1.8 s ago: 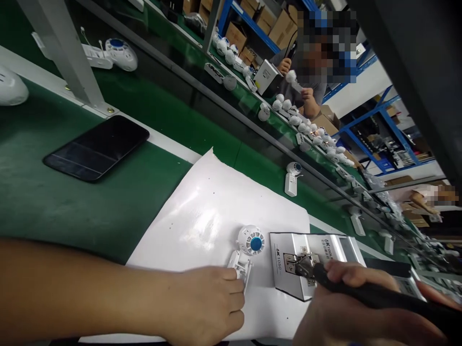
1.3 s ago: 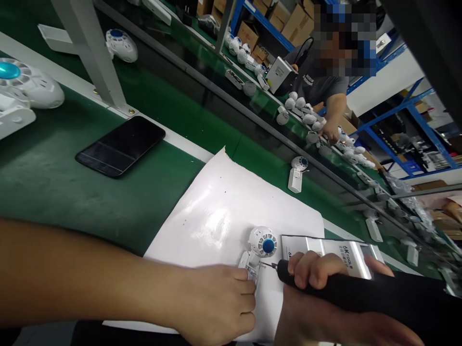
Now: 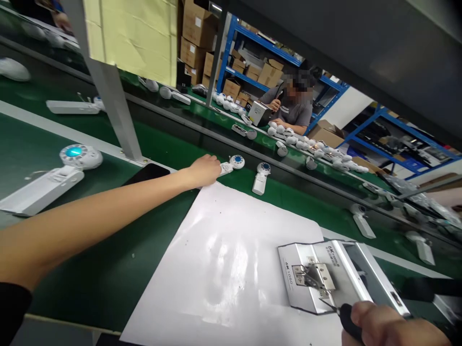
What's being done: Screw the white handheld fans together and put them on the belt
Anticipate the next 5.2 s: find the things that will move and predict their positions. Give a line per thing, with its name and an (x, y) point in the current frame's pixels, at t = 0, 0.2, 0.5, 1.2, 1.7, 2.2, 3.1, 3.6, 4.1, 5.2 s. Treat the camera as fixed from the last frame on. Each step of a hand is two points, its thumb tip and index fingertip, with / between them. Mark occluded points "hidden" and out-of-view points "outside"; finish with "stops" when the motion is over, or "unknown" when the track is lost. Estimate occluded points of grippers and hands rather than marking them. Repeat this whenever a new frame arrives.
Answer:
black electric screwdriver: (402, 313) (416, 321) (394, 301) (315, 264) (314, 252) (371, 286) (332, 259) (348, 306) outside (326, 262)
white handheld fan: (228, 166) (217, 162) stops
white handheld fan: (261, 178) (261, 178) (253, 173) (254, 267) (252, 266) (252, 265) (251, 263) (253, 199) (238, 174) (211, 161)
white handheld fan: (362, 221) (362, 221) (362, 221) (362, 221) (362, 221) (362, 221) (362, 221) (362, 221) (362, 221) (261, 262)
left hand: (223, 175)/(222, 171) (243, 180)/(247, 175) (259, 192)/(261, 187) outside/(246, 336) outside/(247, 336) outside/(246, 335) outside/(248, 331) (245, 222)/(241, 218) (265, 183)/(264, 179) (256, 334)/(250, 323)

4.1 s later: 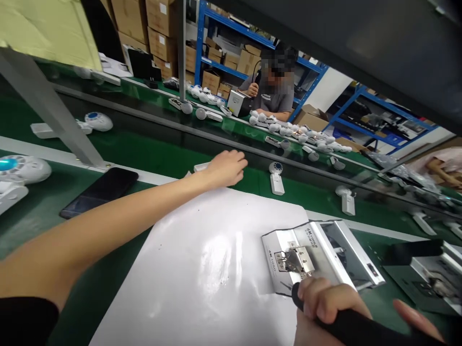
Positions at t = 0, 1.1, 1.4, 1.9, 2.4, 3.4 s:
black electric screwdriver: (354, 327) (286, 250) (289, 242) (279, 230) (338, 275) (303, 238)
white handheld fan: (200, 168) (167, 158) stops
white handheld fan: (276, 178) (229, 252) stops
left hand: (243, 174)/(243, 170) (237, 330)/(231, 320) (238, 332)/(232, 320) (233, 328)/(231, 321) (238, 328)/(231, 320) (240, 328)/(233, 319)
right hand: (367, 333)/(327, 319) (299, 282)/(280, 220) (305, 266)/(284, 220) (253, 243)/(260, 221) (363, 294)/(324, 239) (286, 245)/(283, 225)

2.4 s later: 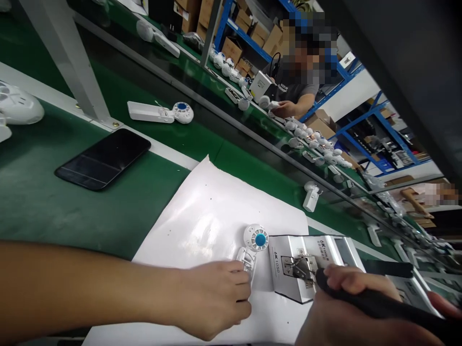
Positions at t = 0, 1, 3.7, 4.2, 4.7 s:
black electric screwdriver: (386, 308) (342, 259) hidden (322, 262) (382, 300)
white handheld fan: (250, 253) (250, 251) (176, 124) stops
white handheld fan: (312, 196) (312, 196) (243, 261) (241, 259) (246, 263)
left hand: (242, 322)/(235, 313) (245, 323)/(237, 312) outside/(232, 330) (232, 345)/(231, 331) (231, 341)/(231, 329)
right hand: (433, 341)/(362, 263) (327, 264)/(312, 237) unknown

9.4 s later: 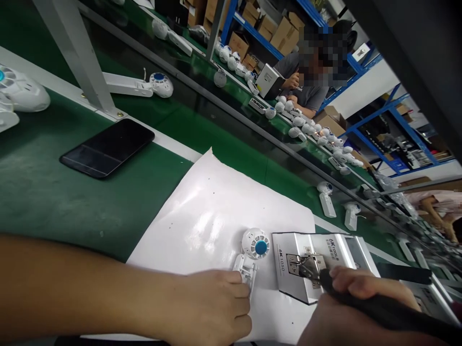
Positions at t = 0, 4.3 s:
black electric screwdriver: (390, 313) (362, 326)
white handheld fan: (249, 260) (87, 48)
white handheld fan: (326, 199) (286, 212)
white handheld fan: (352, 215) (274, 219)
left hand: outside/(234, 331) (267, 250)/(256, 246)
right hand: outside/(347, 268) (357, 344)/(310, 295)

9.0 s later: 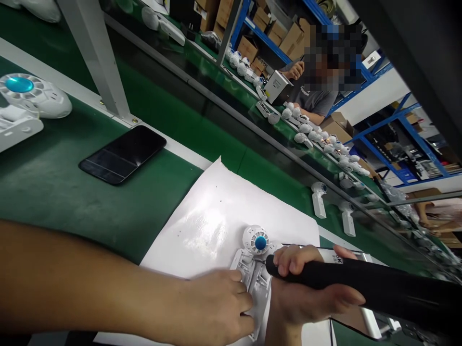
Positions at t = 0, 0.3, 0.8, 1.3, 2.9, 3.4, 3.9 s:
black electric screwdriver: (361, 284) (353, 276) (409, 333) outside hidden hidden outside
white handheld fan: (247, 258) (250, 258) (271, 242) (288, 150) (219, 88) stops
white handheld fan: (261, 286) (261, 286) (261, 286) (261, 286) (241, 243) (227, 138) (211, 129)
left hand: (239, 332)/(239, 327) (242, 333)/(237, 327) (226, 266)/(252, 254) (249, 167)/(251, 170) (232, 287)/(223, 279) (220, 149)/(221, 140) (261, 177)/(267, 168)
right hand: (372, 304)/(336, 249) (331, 277)/(314, 250) unknown

